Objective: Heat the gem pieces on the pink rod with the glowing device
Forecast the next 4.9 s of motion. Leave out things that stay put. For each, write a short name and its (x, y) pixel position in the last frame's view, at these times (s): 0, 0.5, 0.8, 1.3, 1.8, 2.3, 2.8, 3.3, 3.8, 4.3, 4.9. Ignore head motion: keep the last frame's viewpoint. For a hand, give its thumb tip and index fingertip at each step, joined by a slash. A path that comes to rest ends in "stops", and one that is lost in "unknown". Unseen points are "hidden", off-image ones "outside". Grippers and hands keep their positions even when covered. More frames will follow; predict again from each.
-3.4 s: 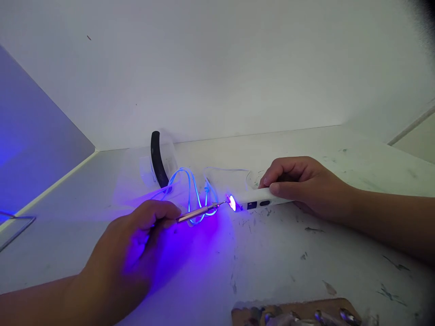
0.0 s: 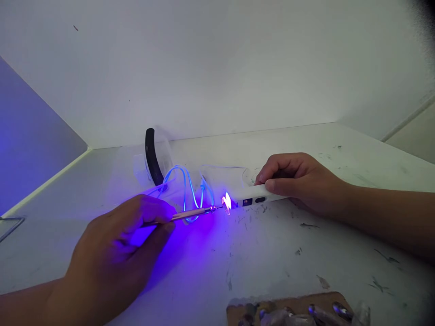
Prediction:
left hand: (165, 221)/(171, 214) (161, 221)/(170, 216) (159, 217)/(163, 208) (160, 218)/(163, 212) (164, 218)/(168, 211) (165, 220)/(170, 220) (165, 220)/(171, 222) (164, 222)/(170, 212) (169, 221)/(168, 209) (168, 220)/(166, 210) (170, 216)/(170, 214)

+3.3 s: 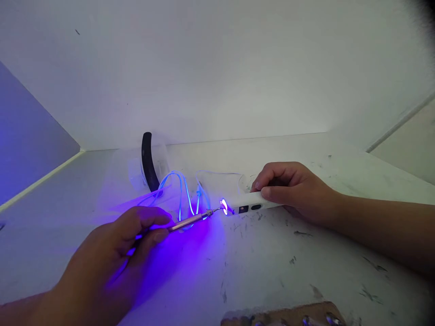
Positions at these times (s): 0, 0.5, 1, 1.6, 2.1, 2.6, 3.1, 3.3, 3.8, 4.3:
left hand: (159, 230)/(165, 219) (164, 228)/(163, 216) (163, 228)/(162, 217) (166, 223)/(166, 222) (162, 227)/(166, 224) (164, 228)/(168, 233) (164, 225)/(167, 230) (164, 225)/(164, 235) (165, 224)/(165, 233) (163, 223)/(168, 233)

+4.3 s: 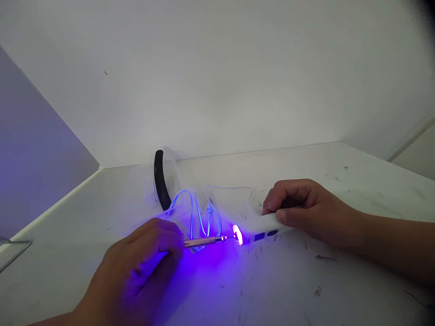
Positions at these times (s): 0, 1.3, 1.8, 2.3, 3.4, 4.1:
pink metal rod: (188, 244) hidden hidden (177, 244) (186, 247) (189, 252)
white handheld UV lamp: (270, 225) (265, 221) (265, 218) (264, 219) (261, 204) (240, 209)
small metal stand with nail tip: (230, 237) hidden hidden (220, 225) (231, 231) (237, 237)
right hand: (272, 216)/(272, 213) (269, 210)/(271, 209) (270, 207)/(273, 210) (270, 207)/(271, 210) (265, 208)/(258, 197) (251, 253)/(228, 211)

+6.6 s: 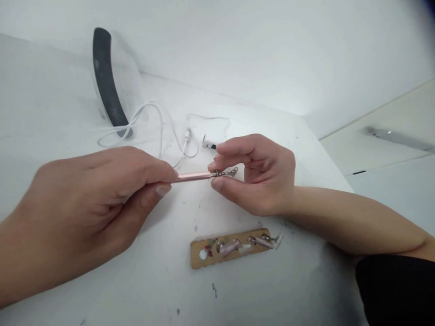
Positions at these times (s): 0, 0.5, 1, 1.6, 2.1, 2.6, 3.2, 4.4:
pink metal rod: hidden hidden hidden (174, 180) (177, 181) (182, 183) (173, 163) (165, 162)
small metal stand with nail tip: (225, 172) (229, 175) (230, 176) (223, 178) (221, 177) (221, 180) (232, 181) (205, 257)
right hand: (214, 181)/(217, 150) (217, 184)/(218, 153) (216, 187)/(218, 158) (219, 189)/(215, 160) (222, 188)/(212, 160) (224, 188)/(209, 167) (234, 189)/(221, 164) (208, 245)/(179, 229)

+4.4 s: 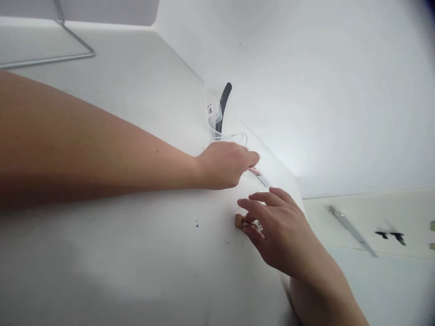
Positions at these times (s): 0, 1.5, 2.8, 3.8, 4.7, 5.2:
small metal stand with nail tip: (252, 225) (243, 221) (246, 221) stops
right hand: (251, 221)/(239, 206) (246, 219)/(250, 233) (248, 220)/(247, 228) (253, 220)/(239, 217) (267, 232)/(260, 202) (265, 229)/(262, 200)

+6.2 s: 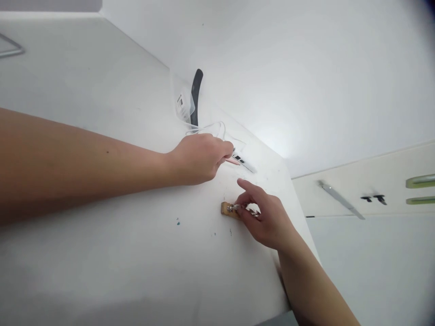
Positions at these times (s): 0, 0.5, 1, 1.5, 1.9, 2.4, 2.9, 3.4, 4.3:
pink metal rod: (228, 160) (228, 160) (228, 160) (227, 158) (230, 160) (229, 161) (224, 153) (217, 152) (210, 152)
white handheld UV lamp: (244, 163) (244, 163) (244, 163) (244, 163) (244, 163) (244, 163) (244, 163) (248, 161) (250, 172)
small metal stand with nail tip: (239, 208) (239, 209) (263, 195) (268, 167) (253, 166) (249, 168) (246, 158) (237, 158) (223, 159)
left hand: (221, 158)/(220, 162) (221, 158)/(220, 161) (223, 158)/(220, 161) (223, 155)/(222, 161) (226, 158)/(227, 164) (225, 159)/(225, 166) (221, 150)/(219, 158) (214, 151)/(211, 153) (211, 152)/(205, 151)
right hand: (244, 208)/(237, 183) (246, 208)/(240, 181) (265, 197)/(273, 178) (271, 166)/(278, 156) (260, 162)/(264, 156) (249, 167)/(255, 159) (252, 162)/(257, 152) (246, 162)/(243, 156) (248, 175)/(247, 167)

